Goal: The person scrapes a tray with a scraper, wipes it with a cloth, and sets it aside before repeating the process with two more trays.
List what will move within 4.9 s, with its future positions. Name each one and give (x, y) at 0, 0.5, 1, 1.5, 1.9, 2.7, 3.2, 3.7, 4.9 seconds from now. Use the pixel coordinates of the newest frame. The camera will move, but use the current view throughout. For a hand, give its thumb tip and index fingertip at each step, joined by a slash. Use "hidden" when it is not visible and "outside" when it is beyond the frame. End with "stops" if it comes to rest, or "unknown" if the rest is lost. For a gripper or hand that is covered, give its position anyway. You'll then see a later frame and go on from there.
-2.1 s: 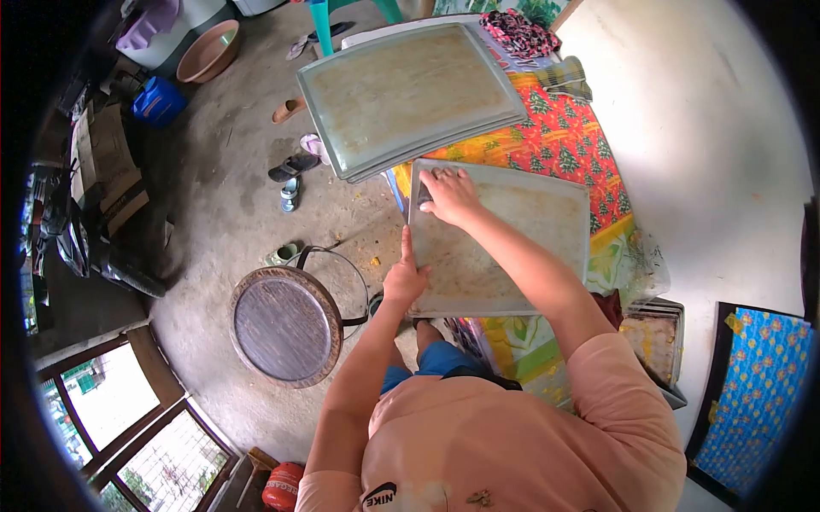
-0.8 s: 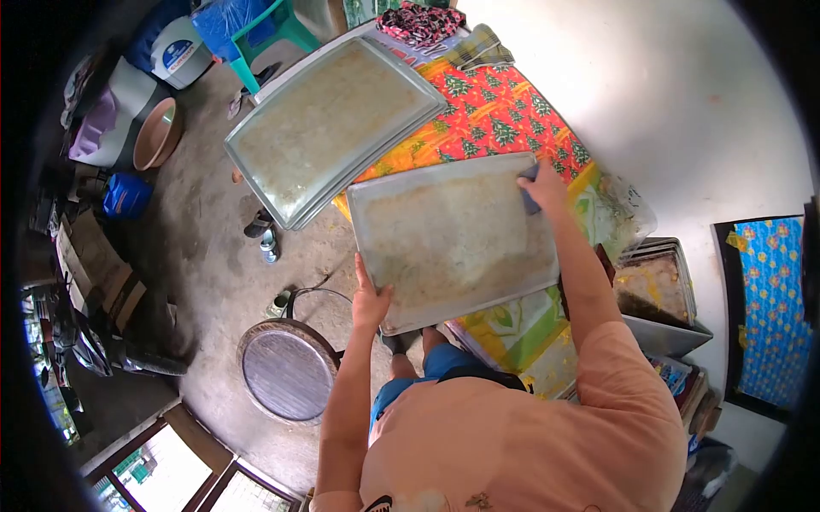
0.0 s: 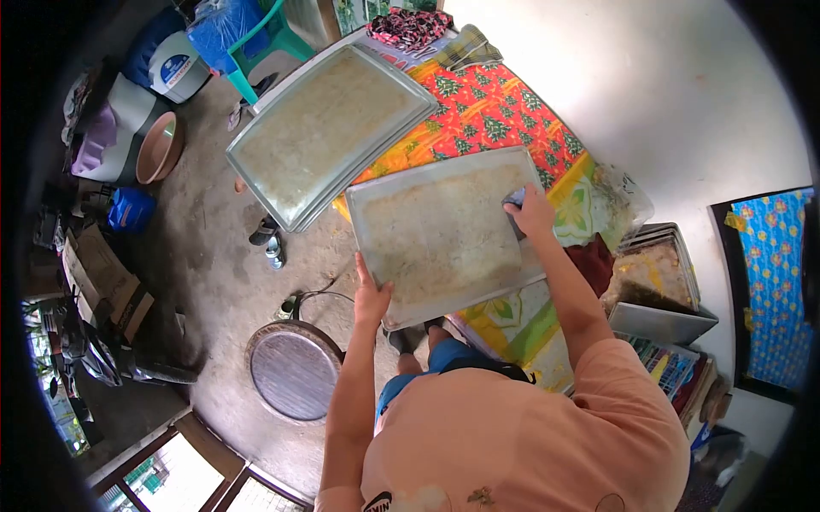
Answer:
dark flat scraper: (515, 210) (512, 227) (549, 233) (509, 246) (498, 239) (434, 265) (430, 252) (411, 272) (420, 277)
left hand: (390, 287)/(352, 256) (390, 284)/(351, 253) (390, 281)/(351, 251) (390, 283)/(352, 251) (389, 282)/(351, 251) (389, 283)/(351, 253) (391, 283)/(351, 253) (390, 282)/(351, 252) (370, 281)/(360, 255)
right hand: (506, 206)/(525, 192) (501, 227)/(521, 208) (542, 231)/(566, 218) (509, 245)/(532, 230) (496, 242)/(518, 225) (439, 276)/(441, 248) (430, 270)/(432, 243) (419, 282)/(417, 256) (427, 293)/(420, 264)

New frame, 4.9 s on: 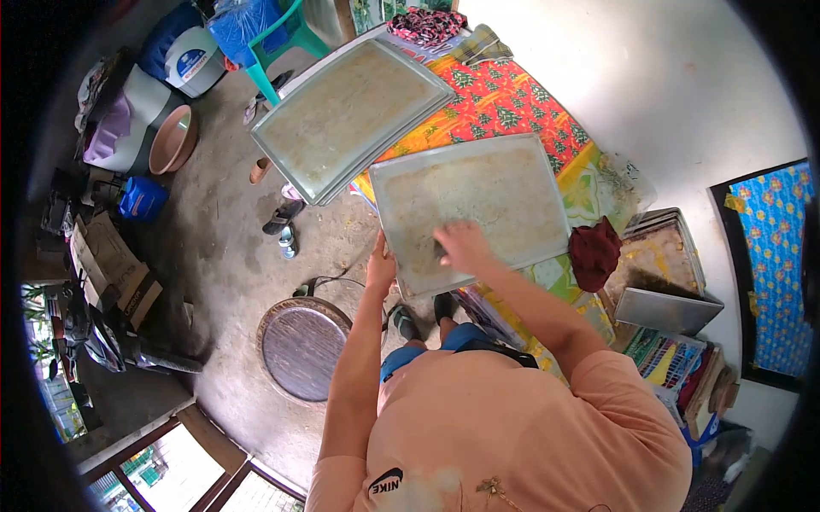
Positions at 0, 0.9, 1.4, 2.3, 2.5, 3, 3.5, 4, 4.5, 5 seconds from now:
dark flat scraper: (439, 248) (484, 232) (499, 232) (493, 242) (488, 246) (543, 216) (516, 214) (513, 212) (456, 223) (453, 221)
right hand: (445, 264)/(439, 235) (483, 234)/(504, 218) (491, 240)/(506, 218) (491, 259)/(492, 231) (488, 263)/(488, 235) (531, 215)/(550, 200) (505, 217)/(521, 199) (502, 213)/(519, 195) (453, 234)/(461, 209) (447, 238)/(454, 211)

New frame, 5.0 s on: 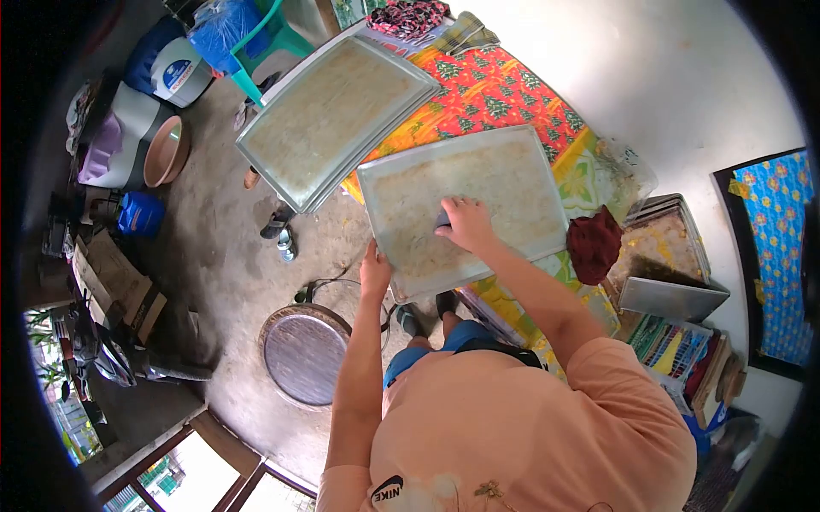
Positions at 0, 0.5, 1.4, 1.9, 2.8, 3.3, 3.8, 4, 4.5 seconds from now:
dark flat scraper: (443, 220) (433, 250) (511, 171) (402, 163) (418, 243) (408, 252) (561, 211) (555, 209) (553, 199)
right hand: (438, 238)/(444, 210) (435, 261)/(436, 237) (504, 158)/(533, 152) (398, 176)/(412, 152) (420, 260)/(417, 234) (413, 269)/(407, 243) (550, 222)/(579, 189) (543, 226)/(569, 190) (546, 213)/(568, 173)

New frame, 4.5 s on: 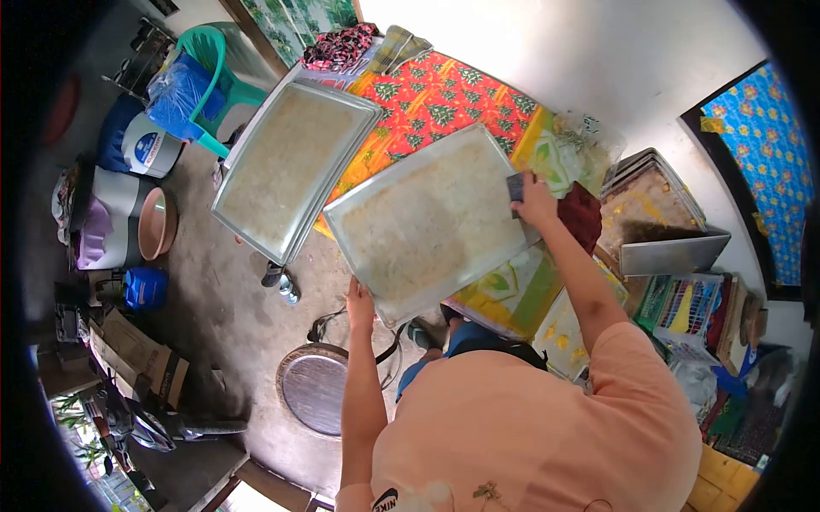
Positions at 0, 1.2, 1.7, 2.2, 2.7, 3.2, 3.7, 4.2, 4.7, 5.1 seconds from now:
dark flat scraper: (516, 192) (423, 224) (388, 285) (360, 311) (381, 297) (356, 289) (338, 259) (390, 250) (387, 306) (440, 242)
left hand: (362, 286)/(354, 273) (363, 284)/(356, 274) (361, 323)/(358, 316) (360, 334)/(360, 327) (386, 331)/(384, 319) (386, 328)/(389, 321) (386, 329)/(389, 322) (384, 332)/(386, 317) (387, 338)/(384, 317) (378, 338)/(373, 321)
right hand: (513, 208)/(525, 161) (431, 241)/(426, 192) (401, 299)/(383, 256) (373, 317)/(364, 317) (399, 303)/(389, 302) (362, 280)/(362, 266) (355, 260)/(346, 248) (391, 258)/(396, 231) (402, 310)/(380, 291) (367, 320)/(355, 318)

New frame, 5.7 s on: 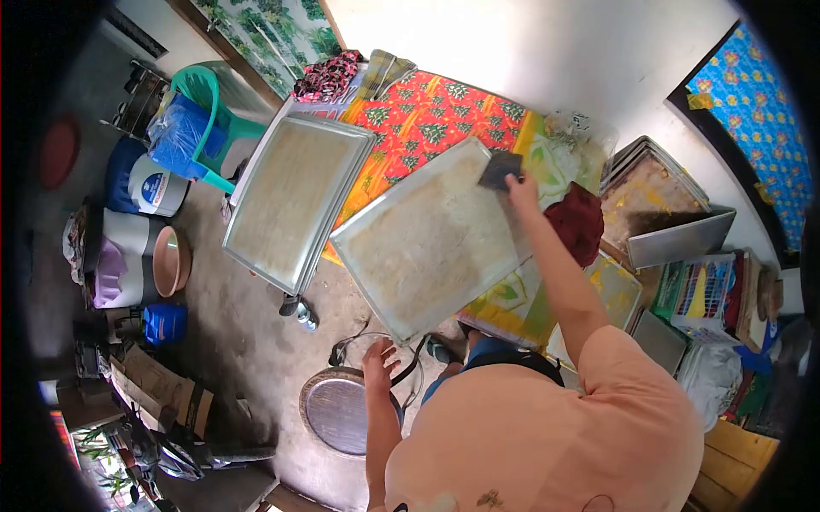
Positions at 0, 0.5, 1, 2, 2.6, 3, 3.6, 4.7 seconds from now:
dark flat scraper: (500, 172) (526, 154) stops
maroon cloth: (577, 223) (571, 225) (509, 243) (344, 320) (500, 249) (489, 198) (427, 186) (340, 291)
left hand: (381, 341)/(384, 338) (377, 316)/(364, 305) (380, 317)/(363, 300) (351, 338)/(342, 330) (395, 317)/(360, 298) (394, 319)/(361, 297) (396, 320)/(362, 301) (394, 323)/(376, 310)
right hand: (508, 174)/(516, 169) (554, 224)/(577, 200) (491, 254)/(510, 229) (347, 308)/(333, 286) (492, 251)/(514, 228) (482, 192)/(500, 172) (418, 185)/(423, 165) (344, 272)/(336, 257)

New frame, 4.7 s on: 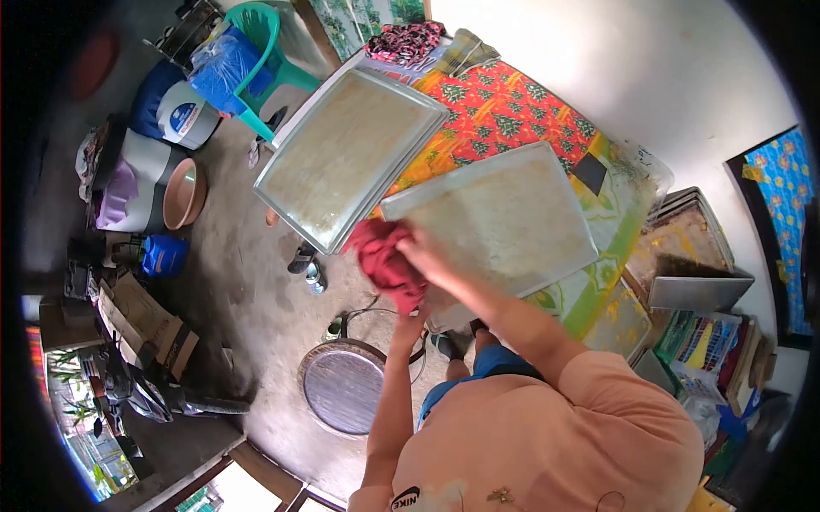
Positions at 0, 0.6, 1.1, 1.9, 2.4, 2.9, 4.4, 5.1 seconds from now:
maroon cloth: (389, 262) (484, 223) (356, 315) (436, 294) (538, 299) (593, 251) (578, 282) (580, 282)
left hand: (430, 307)/(411, 290) (435, 339)/(427, 305) (408, 334)/(407, 326) (393, 325)/(428, 323) (426, 322)/(428, 322) (423, 319)/(406, 308) (421, 286)/(404, 283) (420, 281)/(404, 280)
right hand: (398, 243)/(392, 225) (486, 225)/(483, 206) (355, 306)/(343, 297) (420, 305)/(407, 284) (534, 304)/(523, 293) (591, 245)/(585, 233) (571, 274)/(576, 261) (577, 273)/(576, 261)

